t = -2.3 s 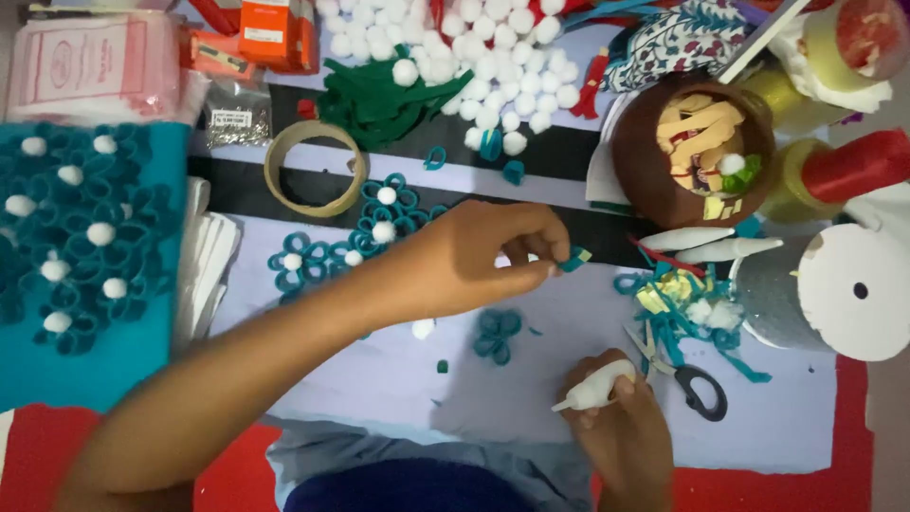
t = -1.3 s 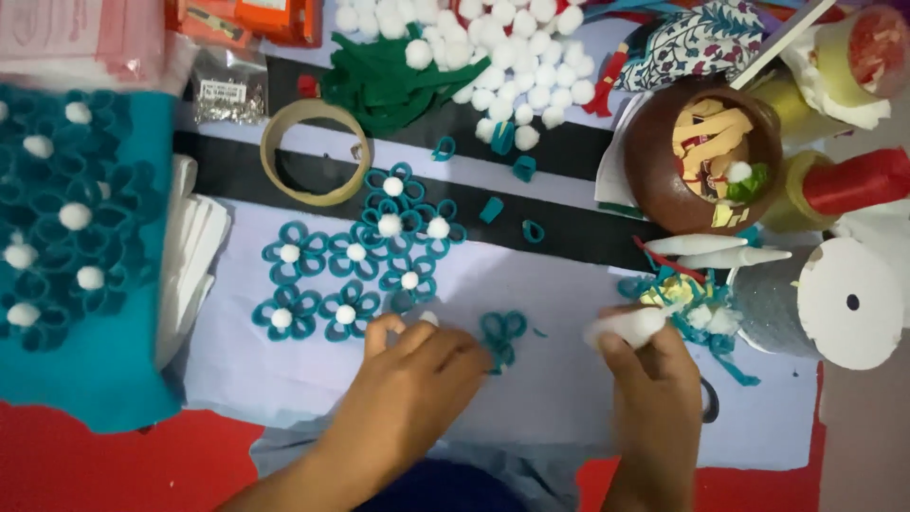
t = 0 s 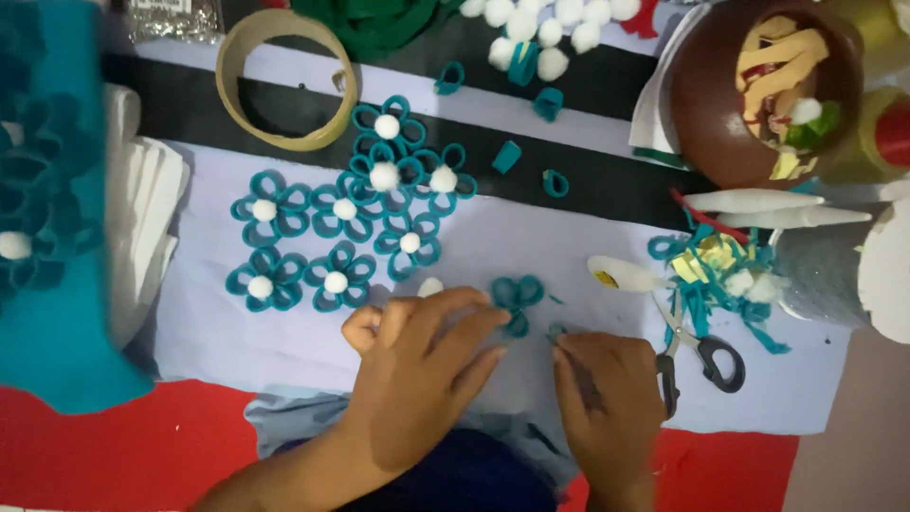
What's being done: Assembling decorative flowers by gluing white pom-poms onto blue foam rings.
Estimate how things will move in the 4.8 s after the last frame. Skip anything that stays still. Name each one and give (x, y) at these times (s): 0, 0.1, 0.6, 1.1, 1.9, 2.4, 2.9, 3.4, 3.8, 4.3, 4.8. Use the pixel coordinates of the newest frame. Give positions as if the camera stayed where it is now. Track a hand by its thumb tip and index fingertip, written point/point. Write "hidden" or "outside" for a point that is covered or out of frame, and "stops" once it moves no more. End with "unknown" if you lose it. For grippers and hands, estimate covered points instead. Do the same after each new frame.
teal foam petal ring: (556, 333) (548, 328) (536, 320) (535, 316) (537, 322) (559, 324) (543, 330) (542, 317) stops
left hand: (499, 356)/(504, 315) (505, 358)/(503, 304) (509, 340)/(503, 283) (504, 333)/(498, 283) (484, 331)/(490, 304) (441, 332)/(446, 311) (462, 359)/(471, 337) (515, 348)/(511, 300) (513, 335)/(512, 297) (498, 340)/(507, 322) (495, 333)/(513, 321)
right hand: (555, 361)/(562, 343) (546, 353)/(552, 335) (536, 342)/(542, 327) (536, 343)/(537, 326) (544, 356)/(558, 326) (563, 354)/(570, 337) (546, 361)/(557, 341) (544, 350)/(548, 329) (538, 344)/(541, 329) (558, 346)/(562, 328) (542, 341)/(548, 323)

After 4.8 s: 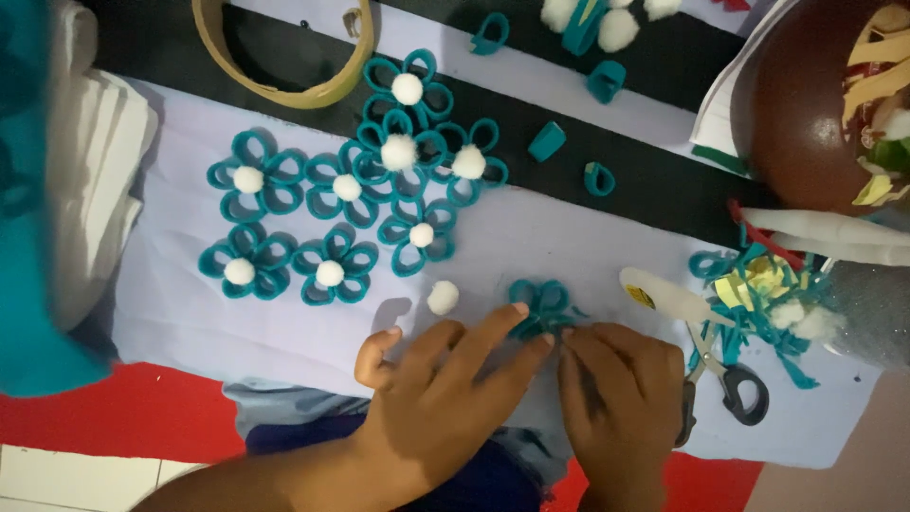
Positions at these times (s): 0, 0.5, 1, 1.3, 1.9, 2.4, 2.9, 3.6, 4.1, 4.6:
white glue bottle: (661, 294) (661, 294) (661, 294) (661, 294) (661, 294) (661, 294) (679, 297) (701, 392) (738, 376) outside
teal foam petal ring: (560, 327) (561, 325) (560, 326) (560, 326) (563, 334) (575, 381) (555, 358) (575, 356) (582, 351) (597, 346)
left hand: (510, 348)/(534, 337) (517, 342)/(523, 313) (527, 346)/(520, 308) (528, 348)/(518, 302) (522, 381)/(525, 335) (560, 433)/(574, 402) (536, 395)/(526, 381) (561, 399)/(557, 373) (557, 391)/(564, 363) (578, 390)/(575, 367)
right hand: (559, 354)/(569, 337) (552, 355)/(568, 330) (574, 358)/(588, 341) (565, 358)/(584, 341) (561, 366)/(568, 340) (566, 404)/(564, 380) (622, 313)/(692, 282) (699, 434)/(686, 377) (712, 377)/(702, 361) outside

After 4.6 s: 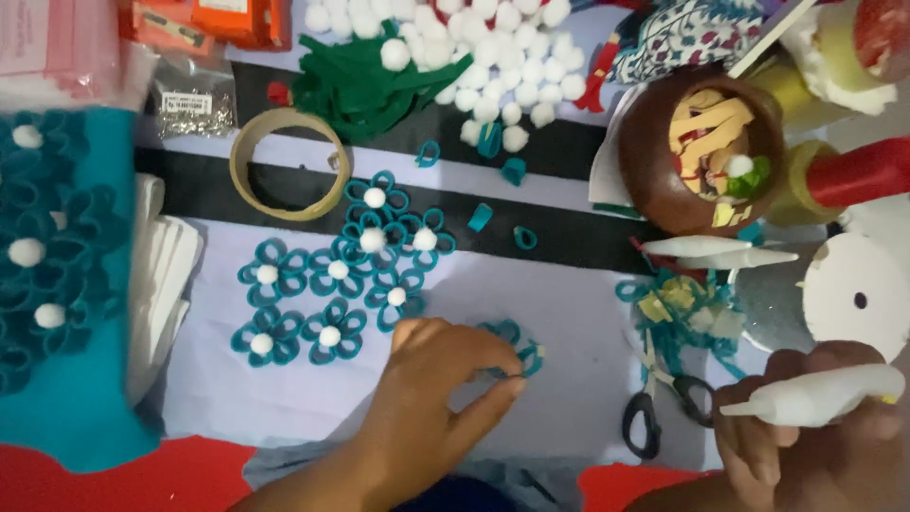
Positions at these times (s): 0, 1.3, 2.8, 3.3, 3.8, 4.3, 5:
white glue bottle: (818, 395) (673, 375) (676, 377) (680, 385) (680, 397) (687, 390) (692, 413)
teal foam petal ring: (529, 358) (545, 394) stops
left hand: (517, 392)/(512, 375) (528, 425)/(523, 414) (529, 430)/(525, 416) (526, 427)/(524, 408) (526, 427)/(522, 413) (525, 430)/(520, 415) (515, 391)/(527, 406)
right hand: (885, 410)/(823, 357) (709, 379)/(687, 365) (710, 380)/(694, 362) (721, 394)/(700, 368) (718, 408)/(702, 378) (732, 392)/(706, 363) (729, 421)/(709, 387)

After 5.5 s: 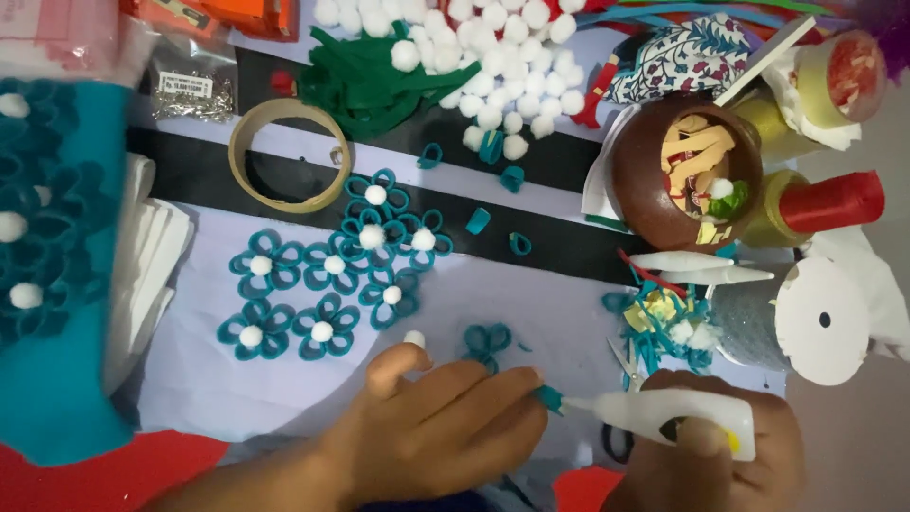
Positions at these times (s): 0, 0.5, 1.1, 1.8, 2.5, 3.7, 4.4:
white glue bottle: (677, 418) (671, 414) (664, 425) (668, 437) (665, 428) (592, 423) (596, 373)
teal foam petal ring: (549, 398) (547, 398) (552, 399) (548, 396) (551, 401) (492, 375) (510, 375)
left hand: (519, 402)/(530, 410) (519, 400)/(525, 409) (524, 401)/(527, 414) (521, 397)/(523, 413) (528, 407)/(532, 418) (472, 399)/(481, 381) (497, 396)/(505, 381)
right hand: (705, 409)/(649, 406) (691, 413)/(675, 391) (679, 420)/(669, 411) (674, 420)/(661, 413) (681, 408)/(642, 398) (605, 436)/(563, 437) (561, 376)/(601, 396)

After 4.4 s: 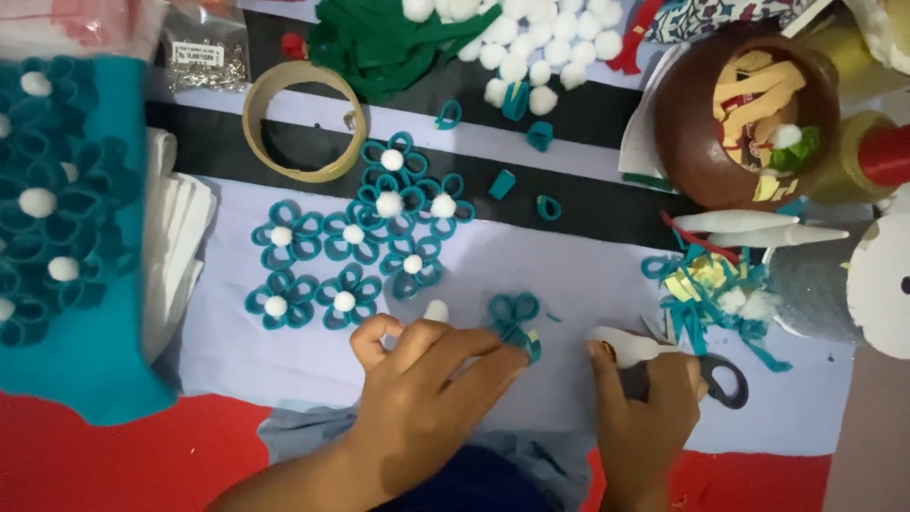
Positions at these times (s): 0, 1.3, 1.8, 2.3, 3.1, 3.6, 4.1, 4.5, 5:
teal foam petal ring: (529, 347) hidden hidden (561, 398) (567, 399) (561, 398) (558, 404) (557, 424) (557, 421)
teal foam flower without pom-pom: (512, 314) (512, 314) (512, 314) (511, 323) (500, 335) (501, 337) (513, 361) (522, 382) (529, 392)

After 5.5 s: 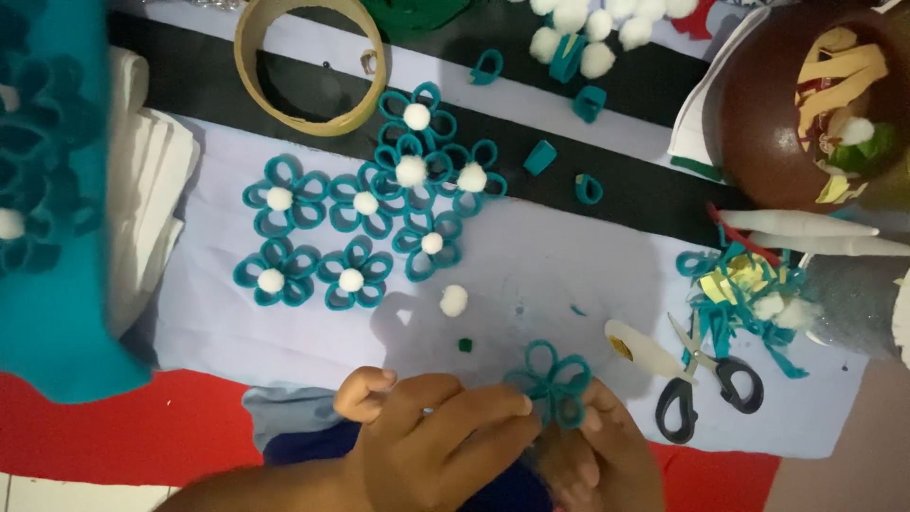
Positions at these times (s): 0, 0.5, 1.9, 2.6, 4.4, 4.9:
teal foam petal ring: (567, 410) (565, 407) (532, 375) (524, 379) hidden (535, 349)
teal foam flower without pom-pom: (547, 383) (547, 378) (513, 361) (506, 360) hidden (508, 285)
left hand: (519, 426)/(529, 426) (521, 416)/(532, 419) (516, 394)/(509, 364) (501, 389)/(501, 344) unknown
right hand: (595, 405)/(572, 412) (594, 404)/(569, 392) (541, 402)/(544, 378) (532, 400)/(537, 380) unknown

